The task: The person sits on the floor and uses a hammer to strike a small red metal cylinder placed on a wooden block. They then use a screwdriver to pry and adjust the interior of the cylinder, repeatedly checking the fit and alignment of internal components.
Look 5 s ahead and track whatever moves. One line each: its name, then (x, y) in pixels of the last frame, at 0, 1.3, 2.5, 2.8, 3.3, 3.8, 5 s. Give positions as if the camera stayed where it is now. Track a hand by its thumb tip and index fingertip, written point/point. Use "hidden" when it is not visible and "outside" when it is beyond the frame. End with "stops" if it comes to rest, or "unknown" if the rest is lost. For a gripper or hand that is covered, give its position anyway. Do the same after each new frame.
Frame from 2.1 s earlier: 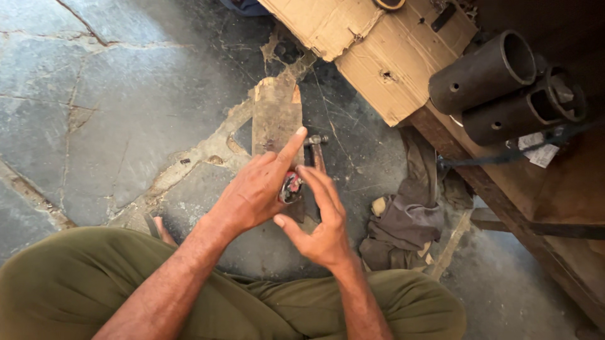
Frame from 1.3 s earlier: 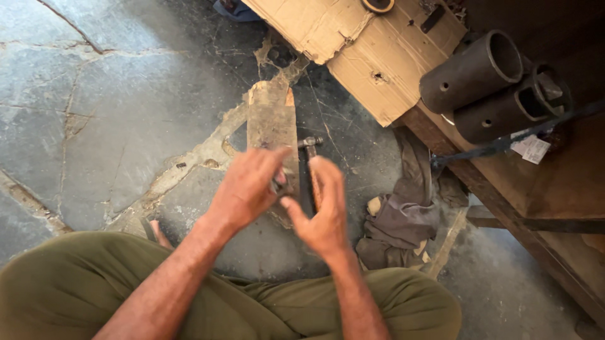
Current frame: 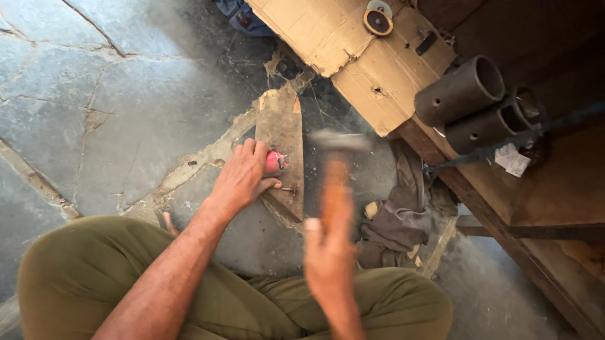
red metal cylinder: (270, 163) (268, 164) (263, 167) (263, 166) (253, 147) (197, 105) (234, 130)
ball-peen hammer with wooden handle: (336, 194) (357, 192) (298, 199) (340, 193) (314, 192) hidden (326, 192)
small black and red inner component with bolts: (283, 161) (280, 164) (275, 168) (275, 167) (246, 184) (246, 184) (327, 198)
left hand: (278, 185)/(266, 151) (274, 187)/(264, 150) (270, 187)/(260, 153) (271, 188)/(259, 152) (270, 168)/(256, 132) (236, 108)/(192, 84) (263, 137)/(233, 115)
right hand: (310, 221)/(342, 187) (330, 223)/(369, 195) (290, 227)/(315, 190) (320, 223)/(358, 194) (309, 215)/(330, 193) (268, 175)/(270, 152) (335, 203)/(331, 186)

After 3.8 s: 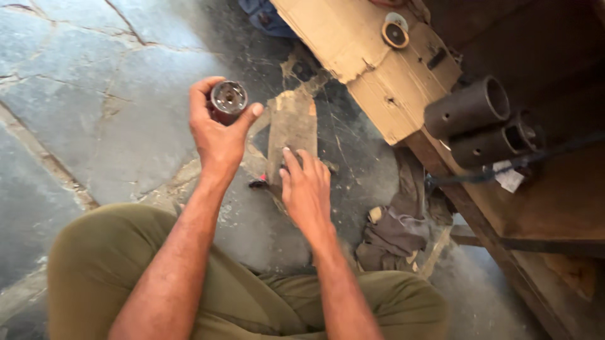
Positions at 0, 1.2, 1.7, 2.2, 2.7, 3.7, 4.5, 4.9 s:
red metal cylinder: (227, 101) (255, 128) (284, 145) (290, 151) (293, 154) (288, 160) stops
small black and red inner component with bolts: (259, 181) (338, 202) (351, 201) (366, 216) (373, 216) (364, 194) (363, 191) (349, 194)
left hand: (262, 107)/(224, 80) (282, 138)/(256, 114) (302, 161)/(289, 132) (304, 168)/(294, 135) (307, 172)/(300, 137) (302, 177)/(298, 142) (297, 180)/(295, 138) (296, 182)/(291, 129)
right hand: (283, 174)/(287, 152) (346, 207)/(343, 190) (351, 215)/(353, 191) (363, 227)/(367, 198) (372, 228)/(373, 199) (380, 208)/(365, 191) (370, 213)/(365, 190) (358, 208)/(351, 195)

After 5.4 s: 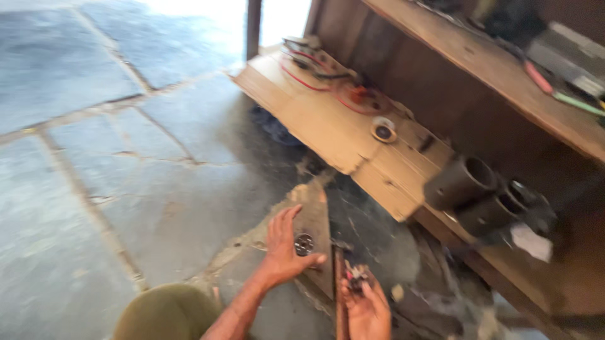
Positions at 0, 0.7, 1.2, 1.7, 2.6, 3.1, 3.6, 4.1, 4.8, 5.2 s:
grey-brown rag: (440, 297) (440, 297) (440, 297) (440, 297) (440, 297) (440, 297) (440, 297) (428, 304) (421, 302) (425, 291)
left hand: (323, 257)/(298, 205) (223, 198)/(223, 210) outside (208, 159)/(185, 158) (300, 265)/(302, 210) (291, 262)/(296, 215) (281, 257)/(281, 203) (290, 246)/(287, 196) (287, 256)/(284, 204) (295, 265)/(293, 216)
right hand: (368, 290)/(363, 273) (321, 237)/(324, 225) (312, 227)/(316, 216) (352, 250)/(366, 236) (320, 280)/(330, 260) (318, 284)/(322, 276) (431, 270)/(451, 251) (406, 305)/(422, 282) (409, 286)/(417, 286) (379, 276)/(397, 271)

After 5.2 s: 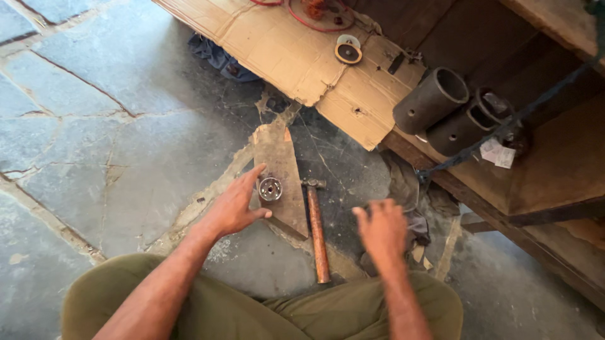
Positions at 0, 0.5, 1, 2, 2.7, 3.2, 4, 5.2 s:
red metal cylinder: (270, 190) (272, 190) (274, 189) (276, 188) (275, 189) (274, 191) (274, 190) (285, 196)
ball-peen hammer with wooden handle: (317, 229) (320, 219) (342, 208) (323, 211) (323, 214) (335, 213) (324, 212) (318, 217)
left hand: (269, 213)/(260, 164) (270, 207)/(264, 181) (274, 206)/(273, 176) (275, 206)/(275, 176) (277, 207)/(274, 177) (276, 207)/(271, 180) (278, 207)/(271, 181) (280, 214)/(277, 172)
right hand: (354, 212)/(371, 205) (319, 240)/(331, 210) (330, 229)/(345, 207) (307, 234)/(332, 202) (312, 237)/(337, 205) (316, 236)/(343, 208) (313, 236)/(336, 207) (309, 232)/(329, 203)

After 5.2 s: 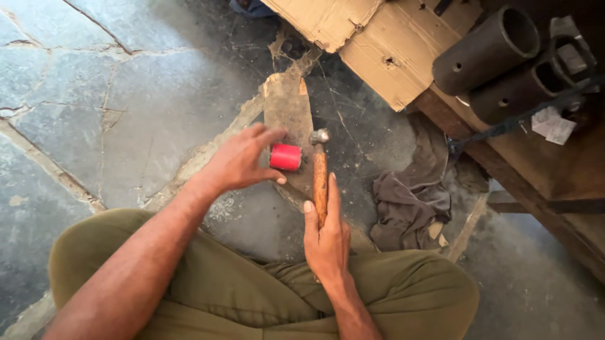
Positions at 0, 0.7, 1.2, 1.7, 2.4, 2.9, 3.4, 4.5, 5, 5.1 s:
red metal cylinder: (285, 157) (285, 157) (285, 157) (285, 157) (280, 155) (280, 149) (277, 149) (273, 151) (278, 167) (284, 162)
ball-peen hammer with wooden handle: (320, 189) (328, 187) (329, 193) (336, 188) (328, 197) (316, 193) (325, 185) (308, 191) (335, 195) (334, 197)
left hand: (279, 178)/(280, 130) (213, 173)/(213, 170) (252, 127)/(244, 121) (284, 154)/(279, 108) (282, 172)/(274, 146) (279, 153)/(268, 139) (275, 142)/(270, 145) (272, 139)/(262, 146) (282, 189)/(286, 154) (289, 185)/(291, 147)
right hand: (309, 203)/(335, 172) (317, 202)/(343, 177) (319, 195)/(340, 176) (326, 190)/(340, 176) (315, 199)/(331, 183) (305, 207)/(334, 177) (312, 206)/(343, 178) (297, 203)/(325, 173) (325, 198)/(343, 180) (326, 197)/(341, 181)

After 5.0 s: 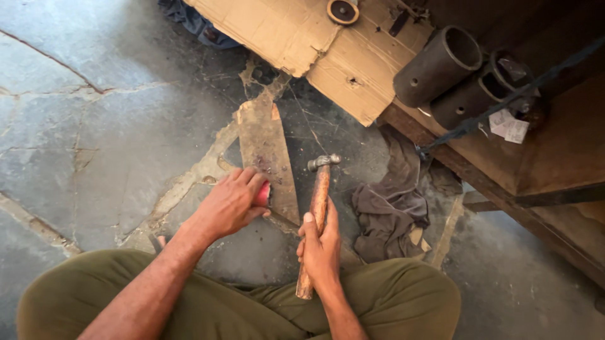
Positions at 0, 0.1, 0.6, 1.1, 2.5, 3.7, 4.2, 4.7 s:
red metal cylinder: (260, 193) (265, 187) (270, 181) (261, 176) (250, 181) (263, 185) (263, 184) (263, 178)
ball-peen hammer with wooden handle: (318, 212) (318, 214) (318, 215) (314, 215) (301, 210) (314, 207) (314, 211) (320, 213)
left hand: (267, 213)/(266, 179) (272, 208)/(271, 172) (276, 202)/(274, 162) (270, 197)/(263, 160) (256, 203)/(243, 175) (273, 203)/(269, 166) stops
right hand: (309, 217)/(323, 197) (310, 216)/(323, 198) (309, 216)/(323, 200) (303, 222)/(320, 200) (291, 234)/(315, 200) (305, 218)/(326, 199) (310, 217)/(327, 200) (316, 220)/(315, 219)

